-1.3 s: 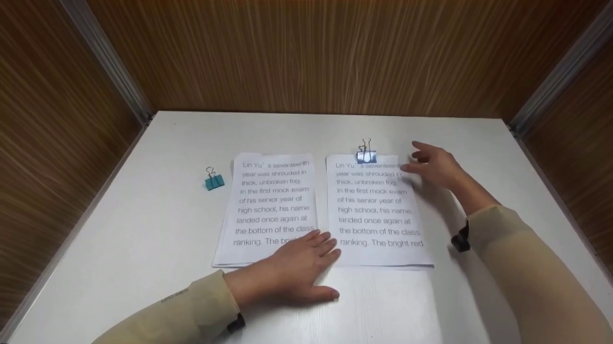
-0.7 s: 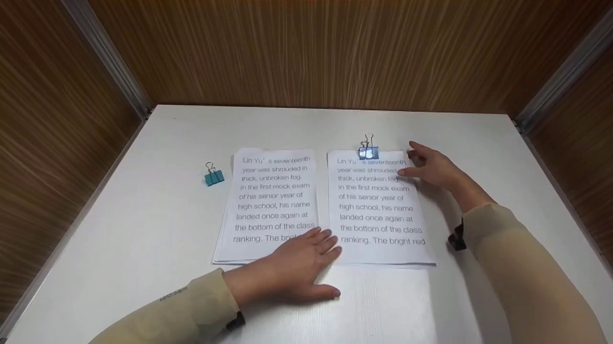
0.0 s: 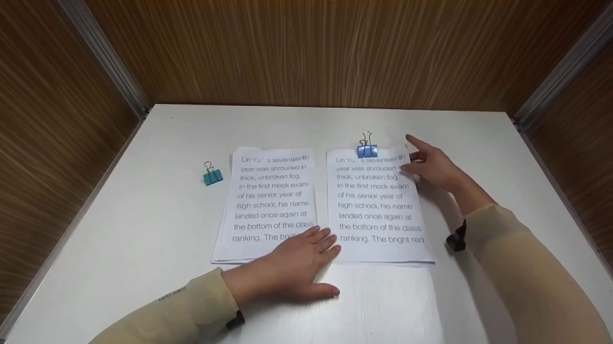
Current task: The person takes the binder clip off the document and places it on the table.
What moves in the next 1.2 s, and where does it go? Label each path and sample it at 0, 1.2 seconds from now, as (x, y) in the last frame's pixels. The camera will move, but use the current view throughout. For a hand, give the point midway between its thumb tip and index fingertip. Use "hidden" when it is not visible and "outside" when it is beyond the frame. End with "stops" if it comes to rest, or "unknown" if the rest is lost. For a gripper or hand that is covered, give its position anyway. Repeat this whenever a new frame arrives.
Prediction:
left hand: (345, 265) (350, 253)

